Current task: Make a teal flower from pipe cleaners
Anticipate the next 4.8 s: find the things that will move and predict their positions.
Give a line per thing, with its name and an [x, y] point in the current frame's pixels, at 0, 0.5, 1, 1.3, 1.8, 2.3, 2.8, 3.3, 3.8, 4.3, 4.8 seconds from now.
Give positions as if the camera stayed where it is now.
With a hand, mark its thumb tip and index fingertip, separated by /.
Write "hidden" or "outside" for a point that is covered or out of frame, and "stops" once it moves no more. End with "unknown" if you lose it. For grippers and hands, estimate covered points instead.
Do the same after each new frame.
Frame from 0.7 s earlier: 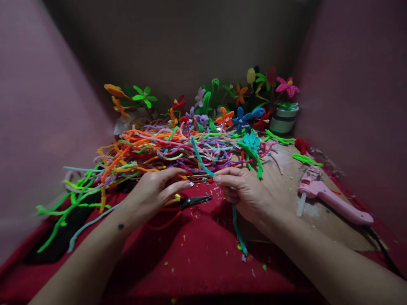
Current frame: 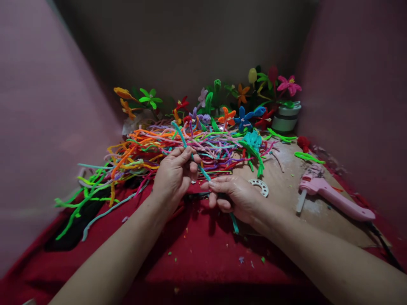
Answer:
teal pipe cleaner: [206, 176] [208, 173] [198, 174] [197, 176] [201, 161] [205, 157] [208, 156] [208, 160] [207, 158] [207, 159] [203, 162]
scissors with red and yellow handles: [191, 197] [191, 197] [191, 197] [191, 197] [191, 197] [184, 201] [184, 181] [188, 180] [190, 180] [190, 182] [193, 184]
left hand: [196, 149]/[193, 151] [200, 159]/[200, 161] [188, 151]/[187, 153] [184, 151]/[182, 154] [187, 154]/[186, 164] [175, 202]/[174, 204] [173, 184]/[184, 171] [175, 186]/[186, 172] [183, 188]/[190, 172] [183, 189]/[190, 170] [183, 191]/[193, 174]
right hand: [208, 184]/[202, 188] [211, 181]/[204, 184] [206, 191]/[206, 195] [201, 191]/[205, 199] [210, 179]/[208, 183] [215, 174]/[216, 173] [219, 171]/[219, 171] [218, 173]/[218, 173] [217, 176]/[220, 178] [219, 175]/[220, 176] [216, 180]/[215, 180]

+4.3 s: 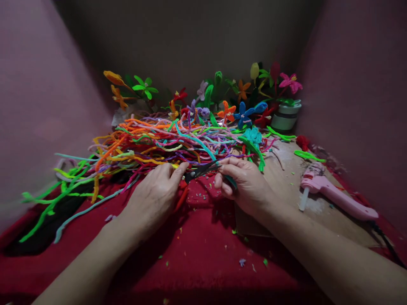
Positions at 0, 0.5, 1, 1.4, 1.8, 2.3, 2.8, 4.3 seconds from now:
teal pipe cleaner: [207, 151] [202, 154] [184, 165] [184, 166] [182, 167] [181, 166] [203, 134] [218, 139]
scissors with red and yellow handles: [186, 176] [189, 179] [166, 158] [173, 160] [171, 160] [170, 157] [186, 172] [190, 177]
left hand: [178, 184]/[186, 164] [178, 186]/[190, 168] [198, 169]/[192, 156] [200, 174]/[190, 156] [200, 178]/[189, 162] [198, 175]/[186, 158] [181, 182]/[190, 162] [182, 187]/[191, 170]
right hand: [220, 169]/[220, 169] [216, 174]/[215, 173] [202, 185]/[202, 192] [200, 190]/[205, 194] [199, 198]/[205, 197] [198, 194]/[200, 193] [216, 167]/[217, 168] [216, 174]/[222, 172]

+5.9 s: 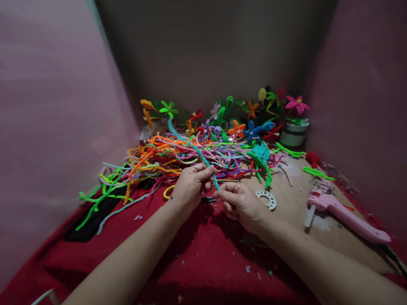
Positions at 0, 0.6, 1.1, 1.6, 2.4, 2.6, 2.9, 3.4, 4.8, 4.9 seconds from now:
teal pipe cleaner: [205, 160] [195, 166] [196, 159] [189, 163] [235, 204] [234, 207] [235, 212] [237, 214] [208, 171] [210, 174]
left hand: [217, 166]/[215, 171] [184, 141]/[183, 141] [185, 147]/[181, 148] [185, 150]/[181, 151] [219, 171]/[211, 180] [220, 172]/[211, 181] [222, 174]/[212, 183] [223, 175]/[212, 185] [190, 149]/[196, 151] [202, 158]/[207, 159]

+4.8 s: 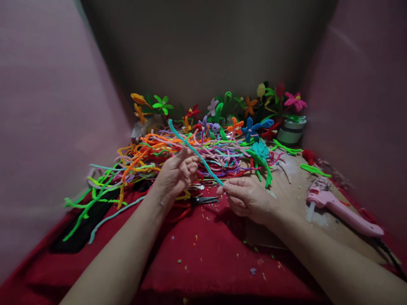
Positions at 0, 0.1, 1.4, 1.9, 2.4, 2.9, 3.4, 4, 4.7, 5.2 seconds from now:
teal pipe cleaner: [210, 171] [212, 175] [225, 186] [224, 178] [222, 175] [215, 167] [216, 168] [214, 171] [220, 176] [220, 174]
left hand: [190, 149]/[196, 150] [204, 158]/[208, 159] [230, 184]/[219, 189] [231, 183]/[228, 184] [230, 181]/[229, 182] [225, 174]/[223, 174] [225, 176]/[222, 179] [221, 171]/[212, 179] [227, 181]/[219, 188] [227, 181]/[218, 188]
right hand: [222, 187]/[219, 195] [223, 186]/[220, 195] [226, 190]/[224, 197] [225, 191]/[222, 200] [223, 194]/[221, 201] [225, 186]/[223, 190] [225, 188]/[226, 192] [221, 189]/[226, 192] [224, 188]/[228, 194] [223, 187]/[222, 193]

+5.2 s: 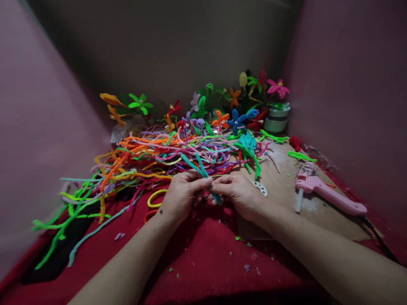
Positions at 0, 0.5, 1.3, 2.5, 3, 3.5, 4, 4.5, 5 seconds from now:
teal pipe cleaner: [205, 174] [204, 174] [211, 174] [204, 190] [206, 194] [211, 175] [211, 180] [209, 186] [209, 188]
left hand: [213, 179]/[204, 188] [212, 178]/[203, 188] [210, 182]/[214, 183] [207, 182]/[205, 177] [212, 186]/[207, 195] [208, 183]/[207, 184] [207, 183]/[207, 187] [207, 184]/[206, 190] [211, 184]/[208, 190]
right hand: [209, 187]/[209, 193] [210, 187]/[211, 193] [213, 186]/[215, 190] [215, 185]/[211, 187] [217, 194]/[212, 199] [212, 183]/[218, 192] [213, 184]/[214, 193] [211, 188]/[209, 195] [210, 189]/[211, 197]

